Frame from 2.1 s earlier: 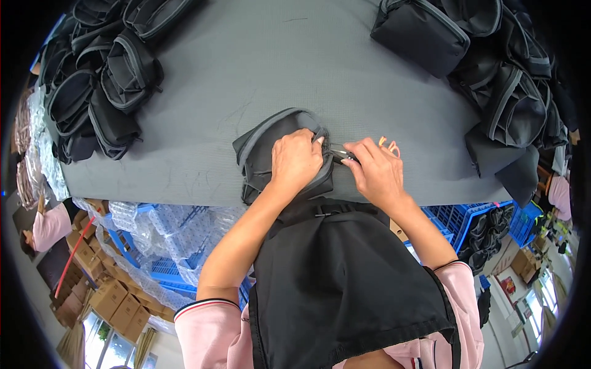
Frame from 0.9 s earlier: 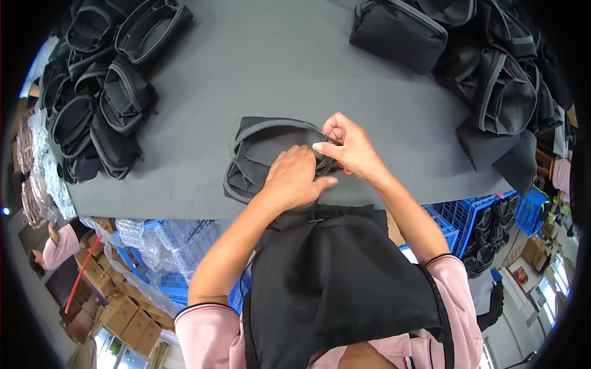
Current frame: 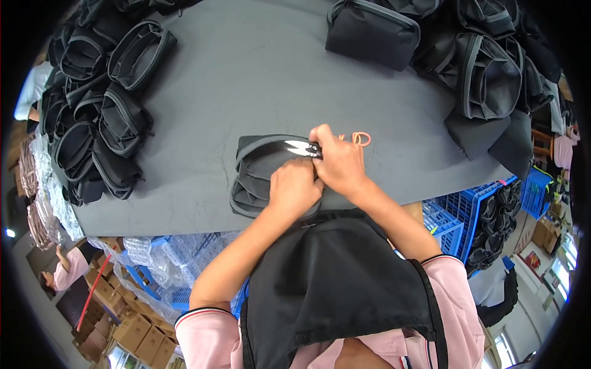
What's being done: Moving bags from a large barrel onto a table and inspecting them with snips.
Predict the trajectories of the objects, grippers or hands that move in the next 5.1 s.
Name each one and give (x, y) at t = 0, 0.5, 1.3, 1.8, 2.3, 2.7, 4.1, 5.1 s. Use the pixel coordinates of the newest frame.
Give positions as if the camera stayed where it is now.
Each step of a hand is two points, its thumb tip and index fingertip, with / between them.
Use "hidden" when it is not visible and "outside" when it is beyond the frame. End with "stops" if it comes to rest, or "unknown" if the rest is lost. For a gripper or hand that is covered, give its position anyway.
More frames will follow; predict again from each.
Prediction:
thread snips with orange loop: (308, 149) (361, 152) (346, 176) (350, 170) (343, 171) (353, 193) (366, 178) (356, 165)
black zippered pouch: (274, 175) (284, 176) (297, 190) (297, 189) (300, 190) (301, 191) (112, 106) hidden
black zippered pouch: (372, 33) (372, 33) (372, 33) (372, 33) (372, 33) (372, 33) (372, 33) (316, 112)
left hand: (317, 178)/(307, 174) (327, 175)/(322, 158) (332, 188)/(321, 180) (331, 189)/(318, 182) (326, 181)/(324, 168) (317, 157)/(318, 164) (102, 107)/(105, 106) (343, 168)/(340, 136)
right hand: (316, 154)/(317, 138) (353, 159)/(356, 146) (349, 180)/(351, 167) (350, 176)/(351, 163) (346, 177)/(347, 164) (352, 197)/(354, 182) (356, 181)/(354, 172) (359, 157)/(350, 153)

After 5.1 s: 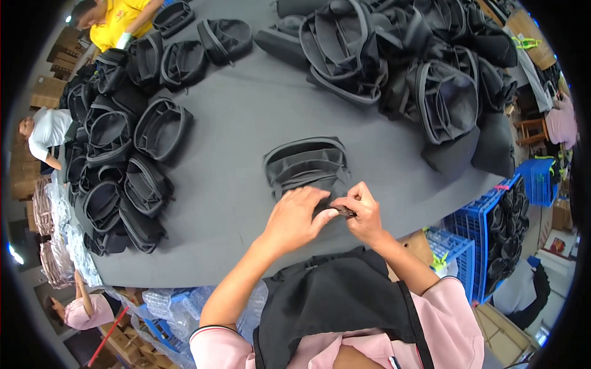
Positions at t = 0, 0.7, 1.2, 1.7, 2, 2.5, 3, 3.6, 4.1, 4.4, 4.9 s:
thread snips with orange loop: (344, 211) (323, 205) (326, 208) (322, 213) (315, 210) (322, 212) (325, 198) (321, 224) (324, 227) (321, 230) (319, 214)
black zippered pouch: (307, 173) (268, 211) (265, 211) (266, 209) (267, 208) (267, 208) (269, 208) (269, 204) (270, 207) stops
left hand: (330, 214)/(325, 190) (303, 214)/(293, 218) (305, 218)/(294, 216) (304, 216)/(293, 213) (305, 214)/(295, 211) (305, 212)/(295, 209) (303, 208)/(295, 213) (301, 202)/(295, 213) (304, 201)/(295, 214) (302, 198)/(293, 212) (297, 235)/(283, 217)
right hand: (347, 204)/(337, 202) (307, 214)/(311, 216) (312, 214)/(313, 210) (321, 217)/(321, 204) (324, 216)/(319, 205) (321, 215)/(321, 205) (315, 204)/(318, 197) (322, 229)/(323, 218) (324, 230)/(323, 219) (326, 233)/(323, 222) (308, 217)/(303, 210)

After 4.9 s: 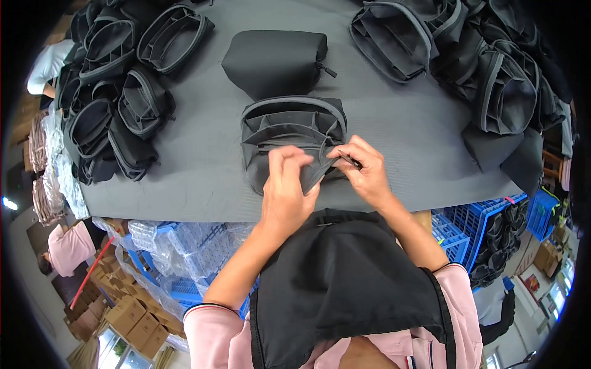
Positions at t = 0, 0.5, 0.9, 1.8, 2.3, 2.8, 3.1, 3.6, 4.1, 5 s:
thread snips with orange loop: (351, 161) (353, 162) (379, 172) (355, 179) (359, 181) (353, 182) (353, 181) (364, 179) (375, 177) (356, 131)
black zippered pouch: (293, 143) (303, 152) (304, 163) (304, 170) (302, 178) (301, 179) (301, 181) (300, 176) (299, 162) (285, 172)
left hand: (319, 180)/(310, 155) (330, 181)/(326, 173) (341, 189)/(337, 176) (330, 169)/(322, 194) (323, 184)/(332, 191) (322, 192)/(332, 191) (322, 195)/(333, 192) (315, 185)/(329, 190) (282, 116)/(301, 120) (324, 145)/(312, 148)
right hand: (336, 162)/(334, 152) (347, 175)/(344, 168) (365, 178)/(371, 160) (352, 189)/(352, 175) (356, 188)/(356, 173) (356, 188)/(352, 174) (359, 185)/(356, 173) (363, 189)/(357, 175) (347, 183)/(359, 166) (342, 135)/(344, 125)

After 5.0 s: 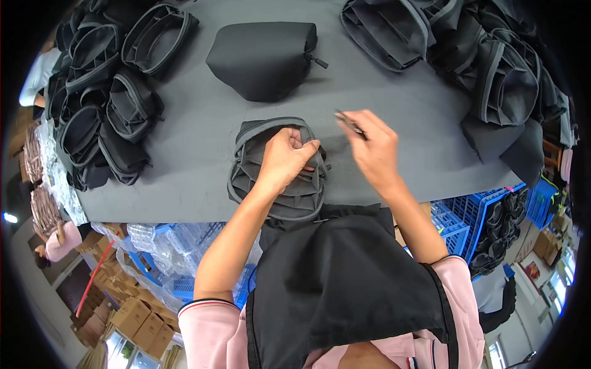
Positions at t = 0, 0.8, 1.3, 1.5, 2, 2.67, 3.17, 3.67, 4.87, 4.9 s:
thread snips with orange loop: (352, 125) (337, 165) (337, 152) (336, 162) (335, 146) (343, 144) (344, 157) (355, 158) (368, 161) (368, 164)
black zippered pouch: (278, 171) (277, 171) (270, 163) (268, 162) (279, 164) (279, 165) (282, 164) (282, 163) (297, 183) (301, 184)
left hand: (318, 140)/(305, 144) (319, 140)/(306, 144) (315, 185)/(300, 167) (301, 171)/(298, 162) (308, 152)/(301, 150) (313, 147)/(302, 147) (315, 147)/(306, 146) (315, 146)/(306, 142) (333, 180)/(329, 158) (333, 182)/(332, 157)
right hand: (337, 131)/(338, 119) (341, 170)/(343, 157) (323, 160)/(326, 158) (320, 171)/(326, 163) (321, 157)/(324, 152) (328, 157)/(326, 152) (341, 160)/(345, 149) (342, 162)/(347, 151) (358, 163)/(366, 151) (358, 166)/(366, 153)

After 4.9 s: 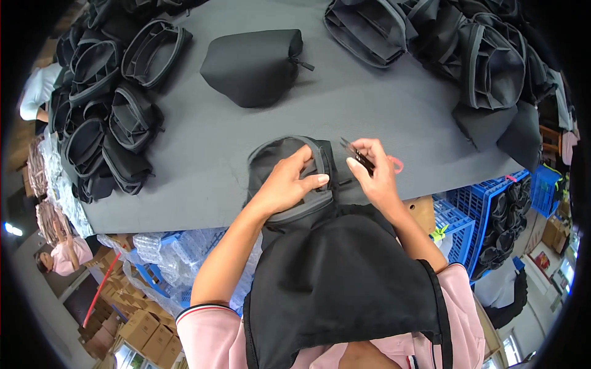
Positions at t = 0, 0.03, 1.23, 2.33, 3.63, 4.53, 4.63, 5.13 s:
thread snips with orange loop: (358, 156) (359, 159) (337, 167) (345, 193) (350, 191) (335, 53) (323, 41) (341, 95)
black zippered pouch: (292, 182) (295, 182) (295, 189) (296, 189) (287, 171) (49, 96) stops
black zippered pouch: (251, 66) (251, 66) (251, 66) (251, 66) (251, 66) (251, 66) (255, 61) (270, 99)
left hand: (326, 177)/(321, 156) (326, 178)/(324, 155) (324, 189)/(325, 168) (315, 167)/(314, 165) (259, 194)/(266, 163) (181, 82)/(171, 73) (207, 61)/(205, 64) (197, 116)/(212, 117)
right hand: (349, 159)/(356, 146) (349, 162)/(356, 149) (341, 174)/(340, 161) (342, 197)/(343, 185) (344, 196)/(341, 182) (320, 52)/(323, 60) (301, 37)/(310, 45) (324, 105)/(323, 100)

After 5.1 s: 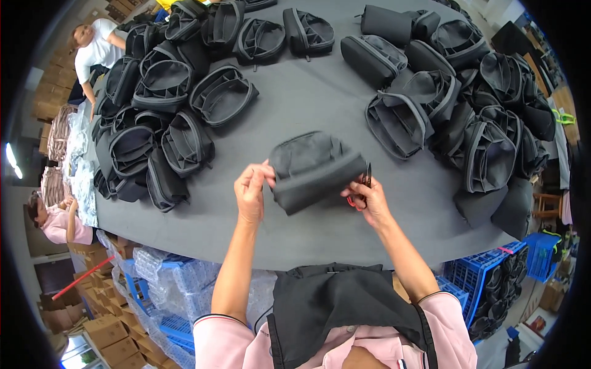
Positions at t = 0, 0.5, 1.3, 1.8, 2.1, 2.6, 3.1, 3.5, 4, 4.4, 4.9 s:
thread snips with orange loop: (368, 177) (348, 220) (330, 215) (323, 212) (322, 220) (325, 229) (317, 228) (319, 230) (324, 228) (332, 238) (323, 244)
black zippered pouch: (314, 171) (299, 211) (275, 218) (268, 223) (265, 229) (267, 225) (269, 224) (270, 225) (269, 225) (275, 223) (276, 223)
left hand: (260, 170)/(269, 174) (302, 201)/(292, 196) (310, 241)/(300, 224) (308, 231)/(295, 228) (308, 236)/(292, 238) (305, 233)/(295, 229) (306, 234)/(295, 230) (310, 234)/(296, 233) (310, 231)/(297, 233) (308, 227)/(302, 231) (309, 227)/(304, 230)
right hand: (353, 183)/(353, 179) (333, 225)/(334, 218) (315, 228)/(321, 221) (310, 222)/(314, 223) (312, 229)/(313, 224) (320, 232)/(321, 223) (323, 234)/(322, 223) (326, 235)/(325, 225) (325, 231)/(327, 223) (331, 241)/(333, 232) (328, 249)/(327, 239)

